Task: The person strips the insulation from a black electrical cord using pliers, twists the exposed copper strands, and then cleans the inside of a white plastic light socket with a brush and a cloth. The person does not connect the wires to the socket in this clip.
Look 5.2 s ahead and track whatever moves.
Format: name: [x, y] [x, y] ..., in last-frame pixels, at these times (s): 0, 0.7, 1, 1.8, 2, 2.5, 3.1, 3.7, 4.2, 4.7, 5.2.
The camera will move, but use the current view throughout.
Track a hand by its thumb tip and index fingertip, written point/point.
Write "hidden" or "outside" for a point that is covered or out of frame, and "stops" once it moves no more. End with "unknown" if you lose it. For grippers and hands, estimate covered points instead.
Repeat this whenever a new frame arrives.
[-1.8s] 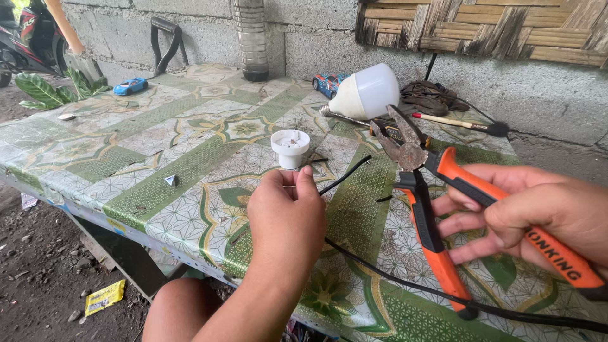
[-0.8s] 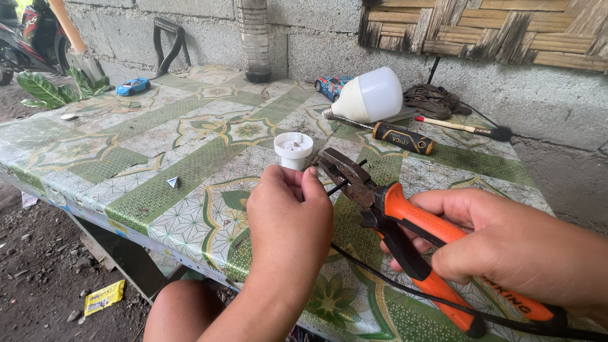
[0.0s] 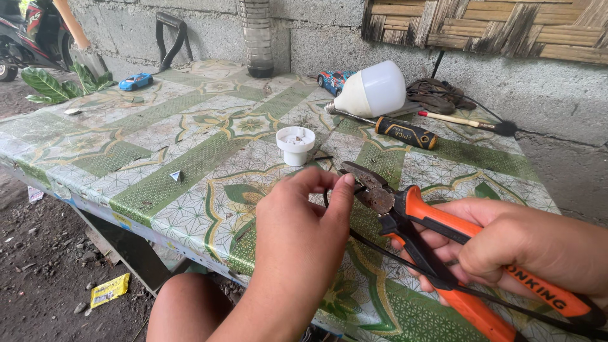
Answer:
orange and black pliers: [405, 208] [409, 212] [407, 210] [410, 211] [409, 212] [410, 205] [407, 203] [404, 200] [407, 201] stops
black electrical cord: [388, 255] [387, 258] [384, 270] [386, 268] [386, 269] [385, 277] [392, 282] [393, 279] [394, 268] [388, 262] [386, 265]
left hand: [352, 179]/[341, 190] [355, 190]/[366, 200] [357, 189]/[361, 199] [366, 198]/[352, 209] [364, 198]/[351, 209] [358, 195]/[345, 211] [360, 196]/[354, 196] [361, 202]/[358, 203] [365, 195]/[356, 198] [360, 198]/[366, 203] [362, 201]/[359, 211]
right hand: [458, 272]/[432, 249] [462, 274]/[415, 244] [492, 271]/[417, 240] [480, 281]/[426, 254] [487, 284]/[431, 260] [497, 262]/[407, 235] [504, 261]/[422, 234] [499, 246]/[413, 238] [499, 254]/[425, 237] [500, 251]/[411, 224] [512, 254]/[421, 221]

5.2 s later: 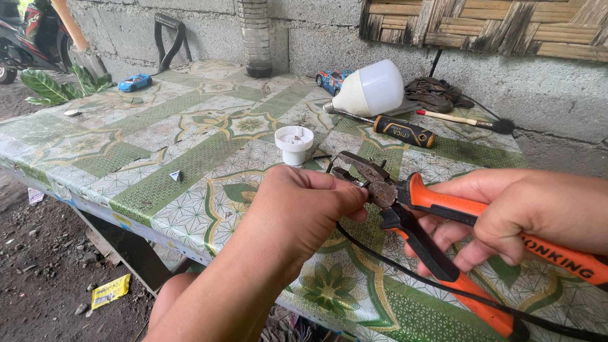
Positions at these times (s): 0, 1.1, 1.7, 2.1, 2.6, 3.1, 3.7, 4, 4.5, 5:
black electrical cord: [386, 260] [390, 263] [394, 244] [394, 245] [394, 236] [395, 241] [399, 258] [399, 257] [393, 246] [394, 248]
left hand: [362, 197]/[358, 207] [355, 198]/[347, 202] [360, 182]/[352, 190] [368, 190]/[352, 192] [361, 178]/[358, 201] [362, 182]/[361, 206] [361, 197]/[359, 194] [360, 200]/[352, 206] [369, 185]/[362, 210] [363, 185]/[356, 197]
right hand: [512, 249]/[421, 217] [494, 256]/[437, 241] [500, 249]/[416, 221] [506, 242]/[416, 213] [510, 240]/[419, 213] [506, 238]/[427, 204] [513, 242]/[419, 220] [509, 249]/[420, 227] [495, 252]/[429, 231] [495, 237]/[412, 212]

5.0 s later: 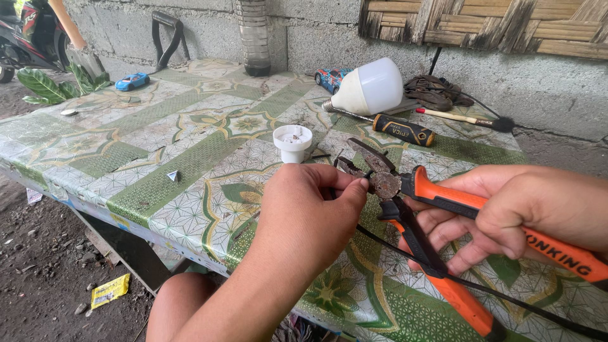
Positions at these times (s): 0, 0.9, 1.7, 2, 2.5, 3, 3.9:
black electrical cord: [394, 249] [397, 245] [396, 263] [399, 261] [392, 248] [394, 260] [399, 273]
left hand: [363, 185]/[356, 198] [362, 182]/[356, 204] [358, 197]/[355, 184] [354, 195]/[353, 195] [360, 179]/[351, 214] [356, 191]/[350, 185] [361, 197]/[358, 196]
right hand: [497, 237]/[413, 212] [485, 242]/[425, 215] [511, 244]/[416, 223] [503, 247]/[419, 227] [507, 245]/[420, 219] [508, 242]/[410, 220] [509, 242]/[419, 222]

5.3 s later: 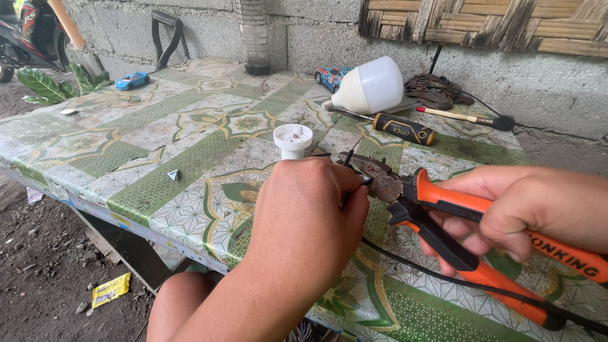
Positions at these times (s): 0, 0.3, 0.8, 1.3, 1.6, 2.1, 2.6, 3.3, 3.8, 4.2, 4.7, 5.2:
orange and black pliers: [415, 193] [416, 193] [441, 176] [427, 198] [427, 205] stops
black electrical cord: [399, 259] [399, 258] [389, 244] [393, 251] [400, 257] [410, 259] [413, 263] [403, 258] [409, 270] [410, 277] [410, 273] [417, 275]
left hand: [361, 195]/[351, 202] [359, 193]/[354, 193] [342, 182]/[336, 194] [355, 184]/[355, 198] [364, 177]/[362, 184] [388, 187]/[377, 191] [392, 189]/[387, 209] [393, 185]/[392, 195] [391, 196]/[377, 209] [393, 201]/[378, 201] [387, 205]/[378, 216] [397, 205]/[389, 212]
right hand: [515, 244]/[430, 228] [512, 253]/[444, 232] [500, 220]/[437, 202] [415, 209]/[416, 156] [410, 177]/[396, 170] [409, 182]/[400, 175] [411, 180]/[402, 172] [403, 166]/[402, 181] [406, 158]/[437, 191] [410, 202]/[403, 202] [402, 188]/[398, 203] [417, 201]/[411, 194]

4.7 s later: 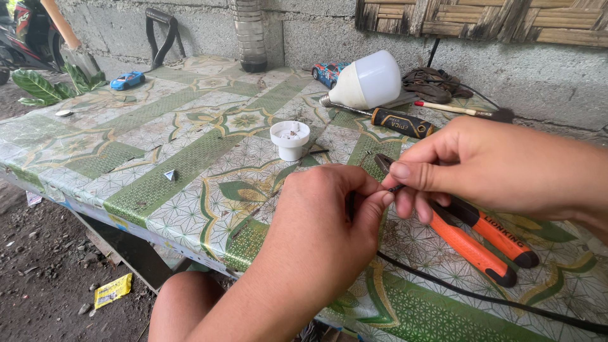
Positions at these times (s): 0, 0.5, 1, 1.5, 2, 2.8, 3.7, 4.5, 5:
black electrical cord: [409, 269] [415, 271] [404, 264] [396, 266] [406, 274] [401, 271] [399, 262] [409, 279] [409, 275]
left hand: [384, 201]/[374, 212] [394, 201]/[386, 208] [391, 197]/[394, 214] [380, 198]/[370, 207] [385, 201]/[367, 209] [388, 201]/[375, 213] [383, 201]/[362, 176] [386, 220]/[375, 226] [402, 210]/[387, 228]
right hand: [399, 183]/[396, 198] [415, 196]/[408, 189] [441, 179]/[408, 174] [392, 185]/[394, 181] [407, 173]/[441, 192] [402, 190]/[400, 196] [407, 181]/[411, 197] [405, 215]/[395, 205] [423, 195]/[412, 191]

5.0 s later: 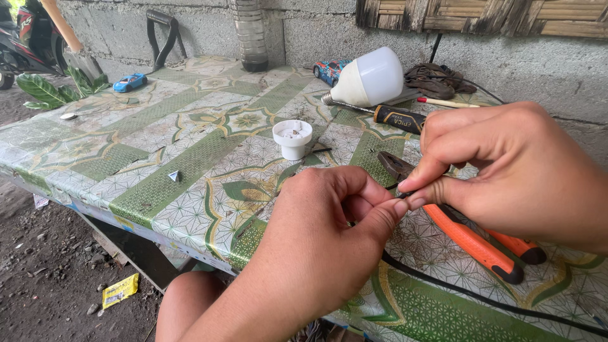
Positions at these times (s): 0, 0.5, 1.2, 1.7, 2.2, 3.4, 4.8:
black electrical cord: [412, 273] [413, 276] [407, 275] [403, 264] [402, 254] [397, 265] [410, 262]
left hand: [405, 207]/[390, 226] [388, 217]/[373, 223] [383, 211]/[368, 224] [377, 203]/[370, 204] [375, 194]/[369, 199] [383, 214]/[380, 218] [393, 192]/[388, 190]
right hand: [426, 193]/[415, 188] [408, 192]/[420, 205] [404, 200]/[384, 194] [392, 204]/[388, 186] [381, 196]/[389, 185] [390, 221]/[399, 212] [415, 172]/[409, 175]

